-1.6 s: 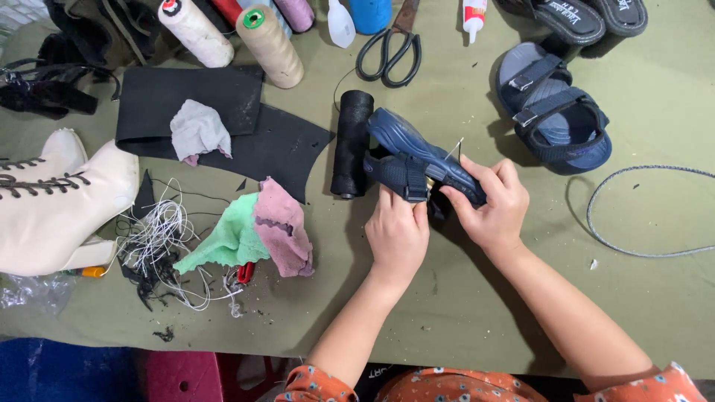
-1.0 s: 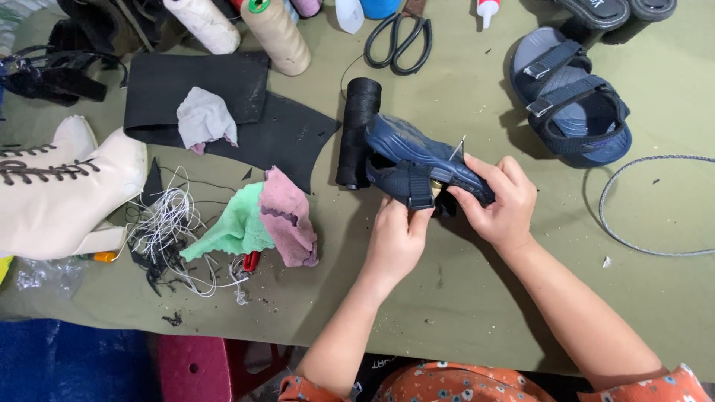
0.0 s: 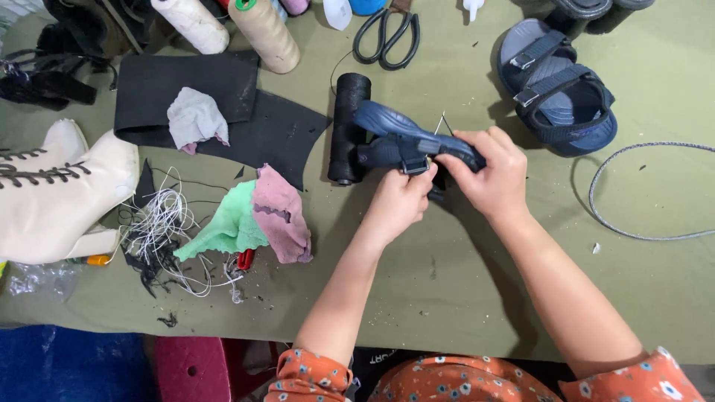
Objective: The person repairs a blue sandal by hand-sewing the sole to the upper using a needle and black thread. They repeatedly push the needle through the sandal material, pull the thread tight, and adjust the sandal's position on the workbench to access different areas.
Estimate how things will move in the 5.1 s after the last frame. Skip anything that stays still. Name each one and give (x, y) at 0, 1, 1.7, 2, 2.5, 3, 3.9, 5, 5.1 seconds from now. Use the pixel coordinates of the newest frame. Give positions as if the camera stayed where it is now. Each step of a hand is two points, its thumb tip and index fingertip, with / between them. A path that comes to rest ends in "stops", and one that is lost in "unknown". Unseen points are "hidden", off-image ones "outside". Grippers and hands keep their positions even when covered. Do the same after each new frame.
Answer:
navy blue strap sandal: (413, 145) (402, 158) (393, 164) (395, 159) (398, 153) (402, 143) (433, 133) (441, 145) (442, 148)
wooden-handled sewing awl: (429, 160) (417, 192) (411, 192) (408, 192) (404, 204) (411, 173) hidden (434, 196) (435, 198)
left hand: (432, 162)/(426, 193) (417, 195)/(409, 192) (408, 210)/(396, 182) (419, 194)/(407, 189) (410, 188)/(420, 200) (412, 180)/(415, 170) (442, 178)/(443, 142) (442, 178)/(450, 177) (439, 187)/(449, 184)
right hand: (442, 153)/(454, 134) (432, 157)/(447, 145) (425, 171)/(438, 155) (427, 169)/(441, 154) (429, 167)/(442, 152) (431, 158)/(445, 145) (464, 150)/(482, 135) (476, 156)/(483, 139) (477, 159)/(484, 140)

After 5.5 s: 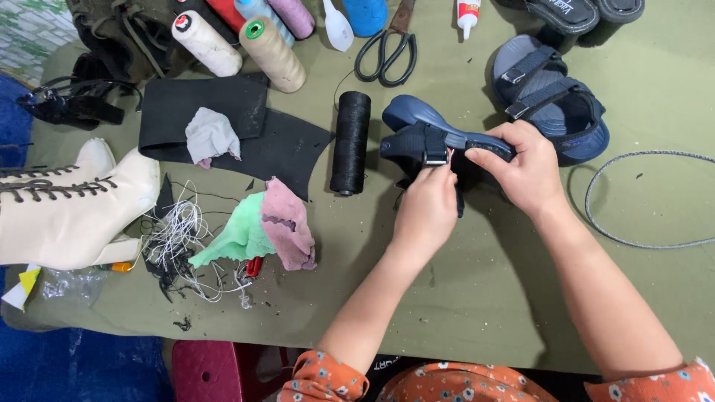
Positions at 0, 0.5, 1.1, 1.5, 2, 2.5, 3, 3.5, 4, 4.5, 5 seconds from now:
navy blue strap sandal: (438, 137) (425, 145) (431, 143) (425, 145) (444, 134) (453, 166) (474, 158) stops
wooden-handled sewing awl: (448, 164) (436, 185) (443, 188) (439, 195) (434, 203) (417, 187) (445, 158) (449, 165) (445, 166) (444, 166) (437, 152)
left hand: (449, 176)/(451, 168) (445, 187)/(443, 163) (457, 186)/(448, 174) (442, 187)/(444, 157) (442, 212)/(419, 157) (420, 212)/(413, 149) (437, 186)/(447, 122) (440, 184)/(453, 122) (444, 186)/(451, 127) (451, 181)/(454, 127) (444, 168)/(438, 139)
right hand: (471, 152)/(481, 139) (459, 164)/(481, 149) (465, 160)/(484, 147) (455, 155)/(477, 146) (477, 131)/(492, 128) (476, 162)/(487, 167) (483, 160)/(484, 141) (489, 152)/(487, 146) (491, 149)/(489, 144) (490, 144)/(490, 141) (498, 141)/(497, 143)

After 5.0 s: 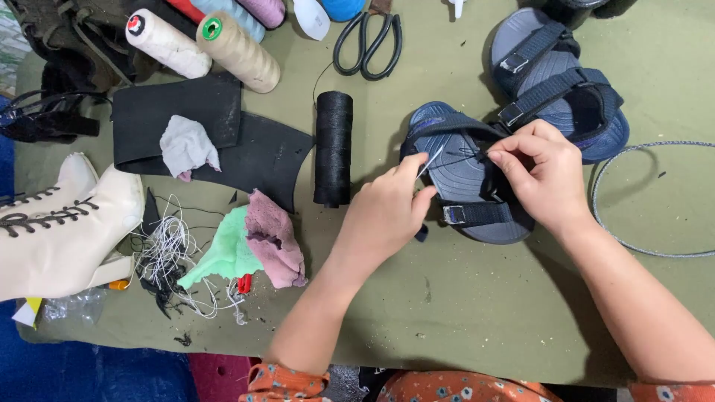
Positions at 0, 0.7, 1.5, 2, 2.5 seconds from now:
wooden-handled sewing awl: (422, 172) (440, 154) (449, 147) (445, 134) (444, 131)
left hand: (430, 191)/(423, 156) (451, 165)/(447, 168) (460, 160)/(454, 165) (439, 156)/(437, 159) (439, 154)/(437, 155)
right hand: (494, 151)/(492, 153) (487, 156)/(486, 150) (487, 147)/(487, 147) (479, 144)/(481, 140) (467, 157)/(468, 150)

